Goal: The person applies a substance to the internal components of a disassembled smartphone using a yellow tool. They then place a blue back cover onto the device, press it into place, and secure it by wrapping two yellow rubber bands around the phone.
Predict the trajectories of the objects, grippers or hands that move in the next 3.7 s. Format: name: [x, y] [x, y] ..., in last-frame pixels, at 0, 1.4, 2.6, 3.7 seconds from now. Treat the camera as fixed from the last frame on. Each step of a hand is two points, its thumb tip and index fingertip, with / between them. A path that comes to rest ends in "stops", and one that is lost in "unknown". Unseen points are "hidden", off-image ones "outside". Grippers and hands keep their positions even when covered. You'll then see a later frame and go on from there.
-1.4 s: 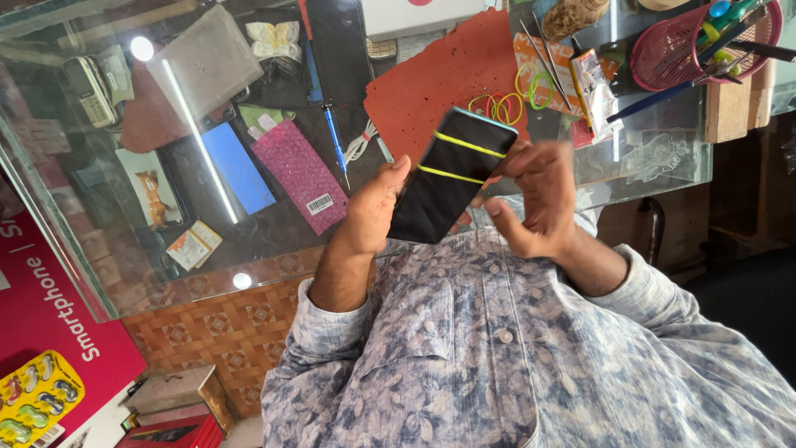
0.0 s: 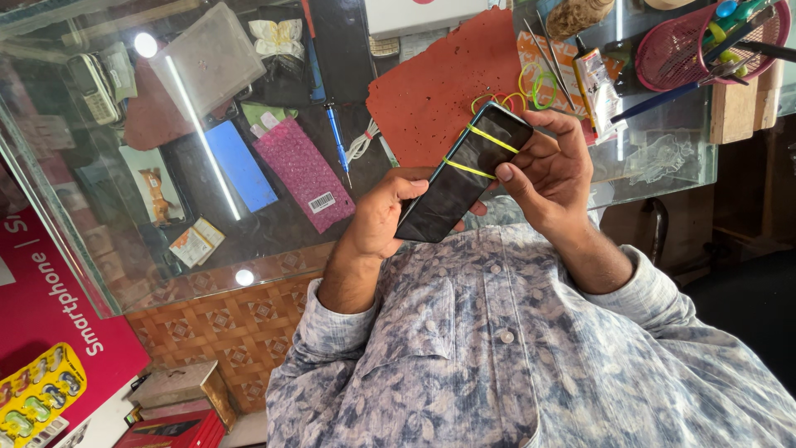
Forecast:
blue smartphone wrapped with two yellow rubber bands: [463, 173] [466, 174] [457, 190] [470, 203]
left hand: [421, 177]/[472, 182] [426, 168]/[472, 177] [380, 167]/[447, 180] [428, 219]/[461, 191]
right hand: [504, 166]/[529, 115] [507, 169]/[534, 118] [497, 181]/[508, 164] [512, 195]/[522, 178]

